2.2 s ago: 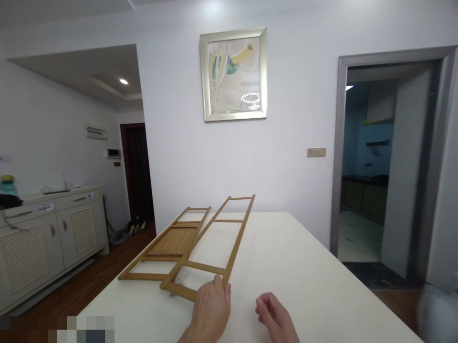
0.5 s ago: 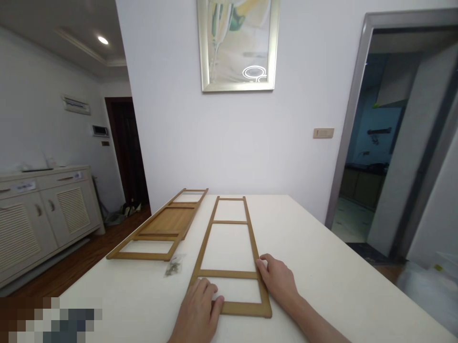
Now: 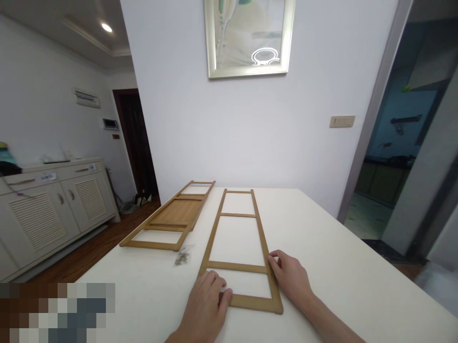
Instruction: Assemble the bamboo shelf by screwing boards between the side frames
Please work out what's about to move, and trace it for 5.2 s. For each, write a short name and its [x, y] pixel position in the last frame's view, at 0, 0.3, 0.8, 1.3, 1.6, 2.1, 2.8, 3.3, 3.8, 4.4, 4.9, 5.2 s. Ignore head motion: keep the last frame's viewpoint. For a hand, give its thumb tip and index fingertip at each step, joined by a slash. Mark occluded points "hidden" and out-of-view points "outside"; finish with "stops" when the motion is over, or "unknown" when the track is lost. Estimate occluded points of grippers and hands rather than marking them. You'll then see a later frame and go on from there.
bamboo ladder-shaped side frame: [177, 211] [177, 211] [172, 217] [174, 222] [198, 229] [240, 226] [311, 242] [294, 236] [288, 236] stops
left hand: [225, 285]/[227, 290] [189, 254]/[188, 244] [178, 257]/[176, 256] [191, 255]/[186, 263] [211, 275]/[219, 287] [261, 337]/[271, 313] [233, 301]/[236, 295] [234, 300]/[235, 302] [231, 299]/[235, 300] [232, 297]/[241, 292] [184, 260]/[183, 259] [185, 249]/[187, 252]
right hand: [272, 255]/[270, 259] [272, 255]/[270, 258] [273, 255]/[269, 259] [266, 254]/[262, 256] [241, 254]/[236, 260] [272, 258]/[274, 248] [355, 276]/[350, 266] [336, 260]/[335, 265] [336, 262]/[333, 266] [285, 282]/[277, 269] [286, 283]/[277, 274] [286, 284]/[277, 279]

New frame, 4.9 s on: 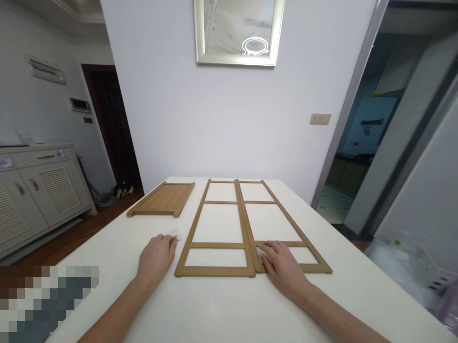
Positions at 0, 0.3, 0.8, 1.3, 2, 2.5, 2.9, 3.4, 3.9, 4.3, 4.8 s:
small clear plastic hardware bag: [174, 237] [176, 231] [239, 277] [238, 278] [240, 282] [242, 286] [245, 289] [244, 286] [240, 283] [240, 280] [243, 288]
bunch of small metal screws: [173, 236] [175, 233] [238, 281] [238, 282] hidden hidden hidden hidden hidden hidden hidden
left hand: [172, 242]/[171, 241] [173, 231]/[175, 234] [234, 269]/[232, 274] [235, 273]/[225, 277] [236, 288]/[236, 284] [238, 301]/[242, 286] [239, 301]/[243, 288] [238, 306]/[243, 292] [240, 301]/[245, 296] [241, 297]/[245, 299] [242, 289]/[245, 296]
right hand: [263, 253]/[256, 247] [263, 253]/[256, 251] [249, 260]/[248, 273] [249, 272]/[252, 281] [242, 282]/[245, 287] [242, 289]/[249, 298] [242, 287]/[249, 298] [240, 287]/[250, 298] [238, 289]/[246, 298] [237, 290]/[246, 299] [241, 289]/[246, 297]

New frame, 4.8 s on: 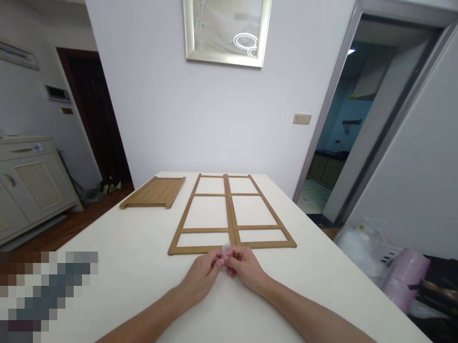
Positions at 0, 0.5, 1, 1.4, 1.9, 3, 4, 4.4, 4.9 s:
small clear plastic hardware bag: [224, 254] [223, 254] [228, 259] [227, 255] [227, 257] [229, 267] [224, 263] [220, 269] [220, 265]
bunch of small metal screws: hidden hidden hidden hidden hidden [226, 271] [219, 265] [216, 271] [216, 270]
left hand: [224, 257]/[227, 263] [223, 257]/[219, 264] [225, 263]/[224, 271] [227, 265]/[227, 272] [227, 265]/[226, 269] [222, 262]/[218, 269] [219, 258]/[215, 261] [220, 257]/[215, 262] [218, 262]/[213, 261]
right hand: [223, 257]/[227, 263] [224, 260]/[226, 266] [226, 260]/[231, 267] [225, 260]/[231, 268] [225, 265]/[229, 270] [236, 261]/[244, 262] [237, 250]/[224, 262] [225, 274]/[220, 271] [229, 267]/[231, 260]

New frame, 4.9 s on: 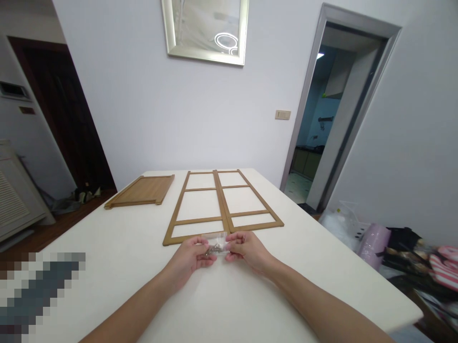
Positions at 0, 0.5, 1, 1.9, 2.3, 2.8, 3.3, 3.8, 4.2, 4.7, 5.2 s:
small clear plastic hardware bag: [215, 246] [208, 246] [197, 232] [209, 242] [196, 229] [198, 229] [207, 237] [218, 243] stops
small metal hex key: [226, 251] [229, 244] [237, 269] [240, 276] stops
bunch of small metal screws: [213, 251] [204, 255] [196, 241] [205, 251] [195, 237] [197, 238] [204, 247] [217, 249] stops
left hand: [214, 243]/[209, 244] [215, 243]/[213, 245] [201, 230]/[202, 229] [210, 238]/[212, 239] [197, 228]/[199, 225] [200, 228]/[199, 226] [208, 236]/[210, 234] [219, 250]/[219, 237] [216, 243]/[213, 239] [213, 244]/[208, 241] [213, 238]/[208, 240]
right hand: [224, 245]/[226, 241] [238, 232]/[230, 227] [237, 256]/[228, 243] [215, 260]/[217, 261] [224, 242]/[226, 246] [222, 244]/[223, 245] [229, 231]/[227, 236] [229, 232]/[223, 237] [228, 237]/[219, 238] stops

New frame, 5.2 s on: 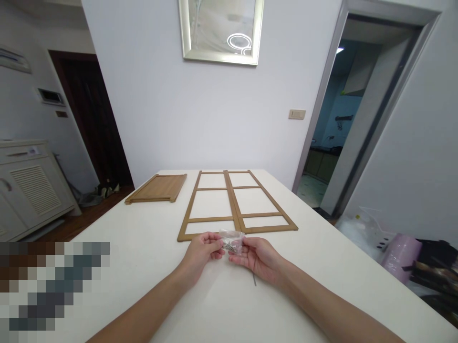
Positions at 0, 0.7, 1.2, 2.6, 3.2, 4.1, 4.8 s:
bunch of small metal screws: [229, 247] [231, 250] [232, 248] [231, 256] [235, 253] stops
left hand: [227, 238]/[221, 239] [226, 237]/[222, 239] [226, 235]/[226, 239] [226, 247]/[229, 236] [230, 247]/[229, 241] [228, 251]/[227, 237] [227, 243]/[227, 237]
right hand: [240, 238]/[232, 240] [238, 241]/[229, 240] [238, 242]/[231, 241] [236, 250]/[227, 246] [242, 256]/[232, 245] [235, 248]/[227, 244] [237, 249]/[227, 244]

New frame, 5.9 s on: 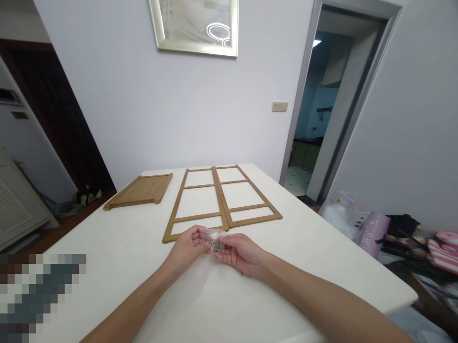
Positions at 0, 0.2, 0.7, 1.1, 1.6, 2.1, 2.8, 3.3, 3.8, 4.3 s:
small clear plastic hardware bag: [213, 240] [215, 241] [216, 239] [212, 237] [211, 237] [209, 237] [210, 239] [210, 238] [212, 236] [211, 252]
bunch of small metal screws: [216, 246] [217, 250] [222, 248] [224, 250] [225, 250] [226, 250] [228, 255] [226, 252] [232, 248] hidden
left hand: [211, 246]/[210, 234] [212, 248]/[210, 236] [213, 240]/[210, 235] [211, 241]/[209, 232] [209, 240]/[208, 233] [210, 240]/[209, 233] [212, 241]/[211, 235] [214, 237]/[211, 234] [214, 243]/[209, 233] [214, 247]/[214, 250]
right hand: [218, 240]/[212, 241] [217, 247]/[212, 246] [221, 241]/[212, 243] [221, 244]/[214, 242] [222, 240]/[215, 240] [223, 241]/[216, 243] [217, 252]/[217, 249] [219, 246]/[213, 246] [222, 241]/[219, 239] [222, 255]/[220, 255]

